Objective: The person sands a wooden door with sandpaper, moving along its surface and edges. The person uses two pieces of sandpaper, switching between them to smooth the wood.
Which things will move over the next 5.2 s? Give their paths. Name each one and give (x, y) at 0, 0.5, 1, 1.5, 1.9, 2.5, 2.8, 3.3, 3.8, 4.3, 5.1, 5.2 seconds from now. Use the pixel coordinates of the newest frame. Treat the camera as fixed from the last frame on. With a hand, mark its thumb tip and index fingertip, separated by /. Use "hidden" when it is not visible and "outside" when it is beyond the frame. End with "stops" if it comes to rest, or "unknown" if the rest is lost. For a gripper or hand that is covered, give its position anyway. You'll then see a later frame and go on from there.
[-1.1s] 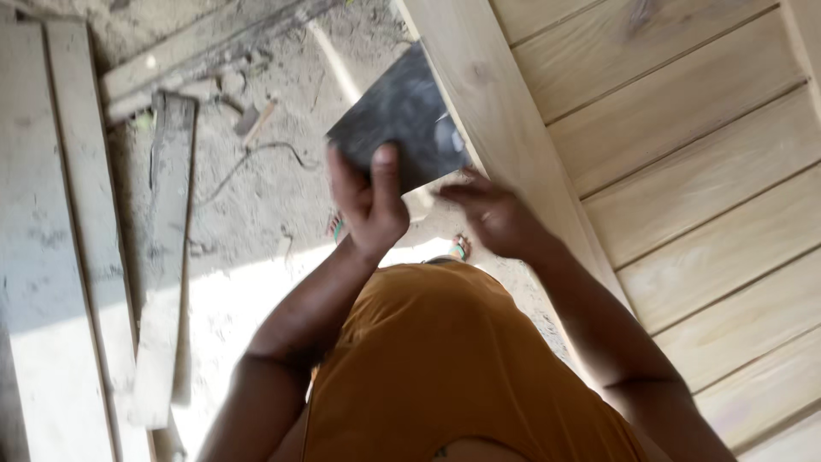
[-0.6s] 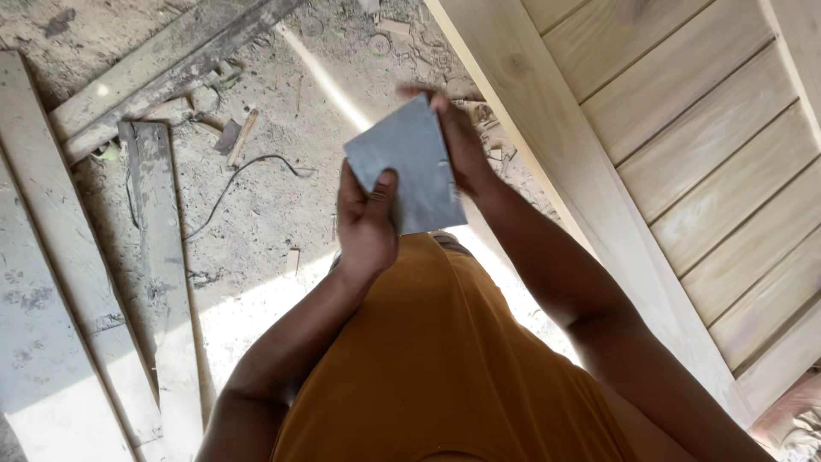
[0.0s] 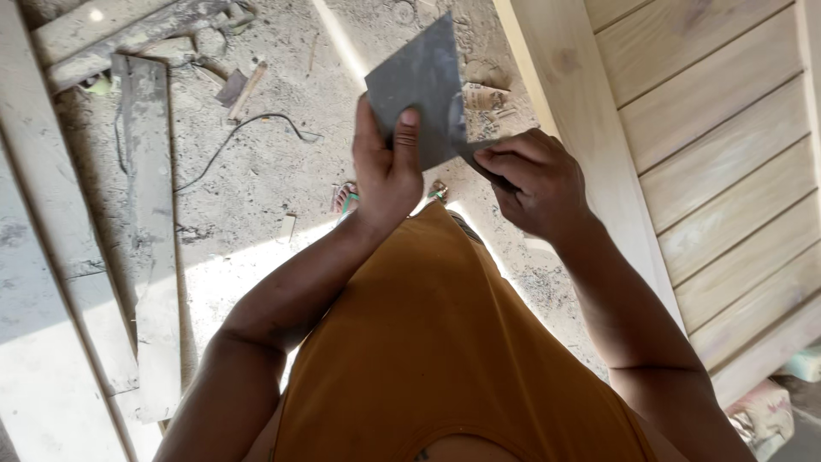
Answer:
larger gray square sheet: (418, 92) (262, 168) (228, 143) outside outside outside outside hidden outside outside hidden hidden
smaller gray rectangular sheet: (484, 159) (576, 55) (576, 39) outside outside outside outside outside outside outside outside outside
left hand: (407, 112)/(400, 92) (252, 183)/(224, 166) (216, 162)/(187, 145) outside outside outside outside unknown
right hand: (493, 168)/(486, 159) (580, 64)/(575, 54) (587, 45)/(581, 36) outside outside outside outside outside outside outside outside unknown

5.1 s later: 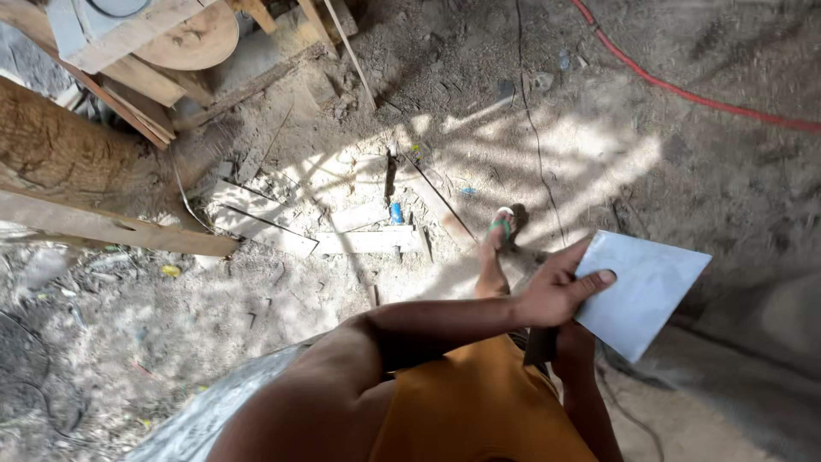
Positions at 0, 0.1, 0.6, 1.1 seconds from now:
larger gray square sheet: (638, 291) (591, 215) (498, 25) outside
smaller gray rectangular sheet: (543, 343) (576, 271) (509, 34) outside
left hand: (596, 276)/(605, 252) (565, 210)/(564, 191) (486, 54)/(477, 44) outside
right hand: (569, 309)/(579, 289) (597, 243)/(593, 226) (531, 29)/(528, 37) (483, 10)/(503, 32)

